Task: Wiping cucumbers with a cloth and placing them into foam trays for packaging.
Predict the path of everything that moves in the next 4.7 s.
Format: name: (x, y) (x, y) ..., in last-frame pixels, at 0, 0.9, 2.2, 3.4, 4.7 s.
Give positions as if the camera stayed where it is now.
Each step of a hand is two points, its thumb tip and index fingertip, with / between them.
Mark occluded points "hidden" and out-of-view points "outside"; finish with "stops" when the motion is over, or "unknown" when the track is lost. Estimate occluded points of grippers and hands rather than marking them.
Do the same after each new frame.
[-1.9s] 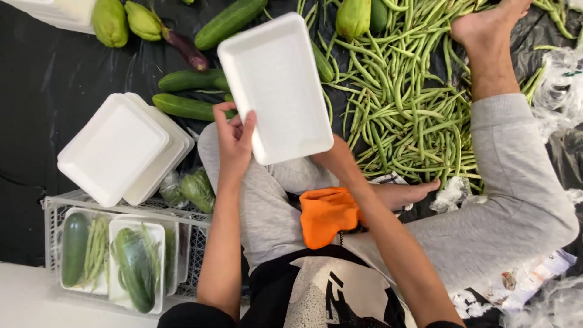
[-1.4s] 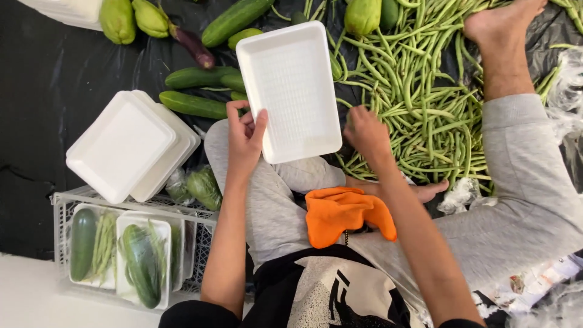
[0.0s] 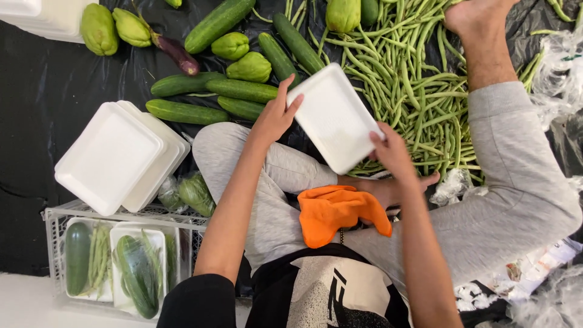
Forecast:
white foam tray: (334, 118) (344, 127) (328, 129) (332, 124) (332, 121)
dark green cucumber: (278, 57) (284, 59) (275, 43) stops
left hand: (299, 96)/(295, 78) (287, 110)/(299, 97) (305, 108)/(300, 88) (300, 98)/(295, 89) (307, 99)/(307, 90)
right hand: (372, 132)/(372, 124) (381, 104)/(380, 95) (363, 115)/(365, 102) (367, 103)/(370, 99) (360, 127)/(369, 101)

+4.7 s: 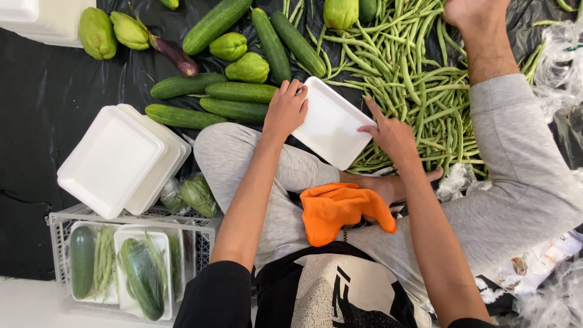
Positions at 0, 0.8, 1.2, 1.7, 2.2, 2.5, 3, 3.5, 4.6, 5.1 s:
orange cloth: (339, 210) (339, 210) (339, 210) (339, 210) (339, 210) (334, 215) (359, 190) (285, 138) (320, 126) (321, 189)
dark green cucumber: (298, 44) (299, 41) (329, 54) (377, 185) (323, 163) (295, 127) (308, 130) (312, 98) (309, 153) hidden
left hand: (306, 100)/(306, 91) (301, 94)/(300, 88) (303, 89)/(302, 84) (313, 100)/(316, 100) (311, 162)/(331, 150) (287, 129)/(294, 107) (296, 123)/(309, 119) (290, 124)/(317, 120) (306, 131)/(306, 115) (310, 173)/(323, 161)
right hand: (361, 127)/(370, 101) (311, 67)/(325, 61) (345, 53)/(350, 49) (420, 148)/(391, 160) (339, 170)/(341, 151) (346, 225)/(344, 196) (393, 194)/(394, 207) (328, 173)/(330, 165) (338, 158)/(347, 153) (318, 209)/(343, 161)

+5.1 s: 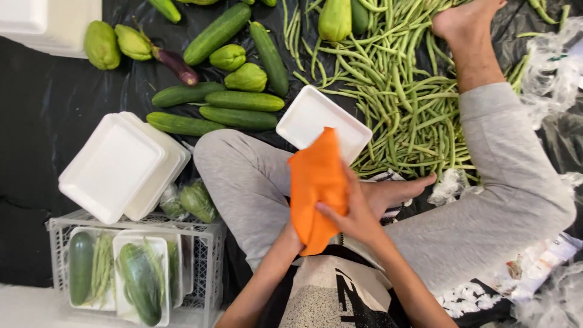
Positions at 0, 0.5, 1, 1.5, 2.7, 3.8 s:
orange cloth: (318, 189) (347, 178) (303, 172) (325, 179) (303, 173) (307, 191)
dark green cucumber: hidden hidden hidden hidden (337, 211) (328, 192)
left hand: (307, 175)/(319, 163) (317, 186)/(307, 155) (308, 177)/(302, 175) (317, 188)/(317, 174) (297, 167)/(318, 161) (299, 168)/(304, 162)
right hand: (315, 207)/(338, 161) (331, 200)/(348, 163) (314, 231)/(326, 179) (334, 218)/(327, 211) (345, 240)/(354, 226) (319, 199)/(329, 156)

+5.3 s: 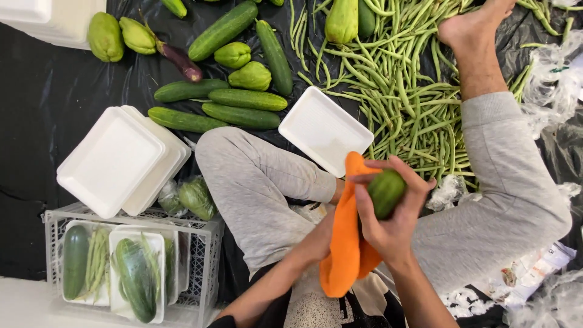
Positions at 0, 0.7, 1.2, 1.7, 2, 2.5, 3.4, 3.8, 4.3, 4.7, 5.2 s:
orange cloth: (347, 232) (298, 171) (313, 172) (340, 213) (336, 217) (313, 190) (288, 174) (340, 215) (334, 232) (324, 213) (304, 203)
dark green cucumber: (384, 193) (320, 190) (344, 203) (379, 197) (364, 189) (332, 240) (333, 220) (372, 203) (354, 203) (349, 194) (353, 212)
left hand: (325, 174)/(344, 172) (292, 154)/(310, 159) (310, 159)/(320, 153) (333, 201)/(337, 183) (327, 201)/(333, 184) (306, 166)/(327, 167) (292, 171)/(296, 187) (369, 242)/(350, 236) (332, 211)/(338, 199) (324, 180)/(335, 188) (308, 190)/(310, 184)
right hand: (360, 187)/(393, 157) (324, 223)/(323, 178) (344, 235)/(354, 203) (364, 190)/(400, 164) (352, 182)/(381, 149) (323, 225)/(341, 186) (335, 239)/(340, 218) (358, 199)/(362, 198) (353, 195)/(345, 180) (331, 214)/(337, 183) (356, 212)/(358, 206)

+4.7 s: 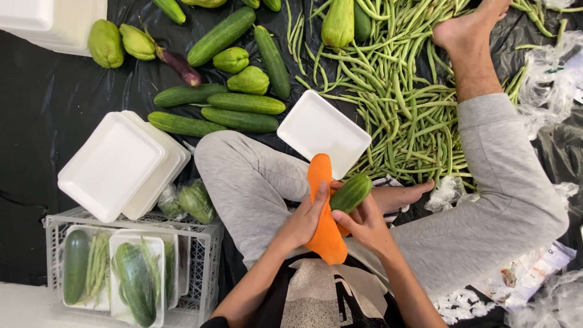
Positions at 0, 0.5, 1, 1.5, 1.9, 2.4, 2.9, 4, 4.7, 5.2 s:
orange cloth: (323, 214) (304, 204) (304, 179) (335, 191) (332, 205) (322, 168) (307, 166) (338, 234) (280, 180) (289, 234)
dark green cucumber: (349, 195) (353, 213) (337, 194) (390, 210) (349, 201) (308, 175) (323, 183) (355, 216) (326, 210) (352, 197)
left hand: (323, 180)/(334, 189) (307, 191)/(310, 186) (281, 169)/(302, 165) (296, 172)/(331, 173) (314, 184)/(347, 187) (279, 175)/(303, 162) (285, 180)/(299, 165) (327, 192)/(335, 183) (257, 188)/(271, 165) (279, 236)/(288, 240)
right hand: (331, 214)/(336, 184) (356, 213)/(358, 207) (334, 213)/(328, 198) (427, 171)/(391, 134) (367, 169)/(360, 150) (316, 209)/(315, 176) (332, 215)/(338, 192) (346, 213)/(364, 200) (343, 219)/(351, 204) (397, 202)/(375, 198)

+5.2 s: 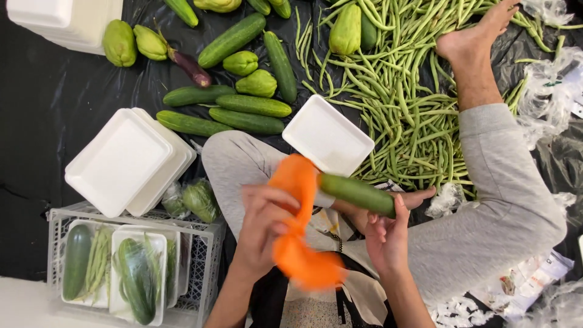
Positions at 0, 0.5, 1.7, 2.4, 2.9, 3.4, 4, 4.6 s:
orange cloth: (299, 223) (354, 209) (345, 172) (351, 178) (335, 204) (325, 211) (323, 196) (301, 177)
dark green cucumber: (357, 194) hidden (331, 204) (375, 216) (377, 206) (370, 208) (359, 186) (327, 183)
left hand: (290, 225)/(298, 230) (317, 185)/(325, 181) (279, 166)/(314, 160) (320, 180)/(310, 161) (317, 186)/(314, 223) (322, 200)/(330, 222) (300, 183)/(327, 176) (313, 180)/(320, 177)
right hand: (402, 200)/(380, 196) (362, 228)/(353, 224) (360, 232)/(352, 204) (399, 217)/(376, 199) (382, 205)/(376, 190) (353, 212)/(351, 198) (344, 188)/(357, 167) (315, 207)/(336, 166)

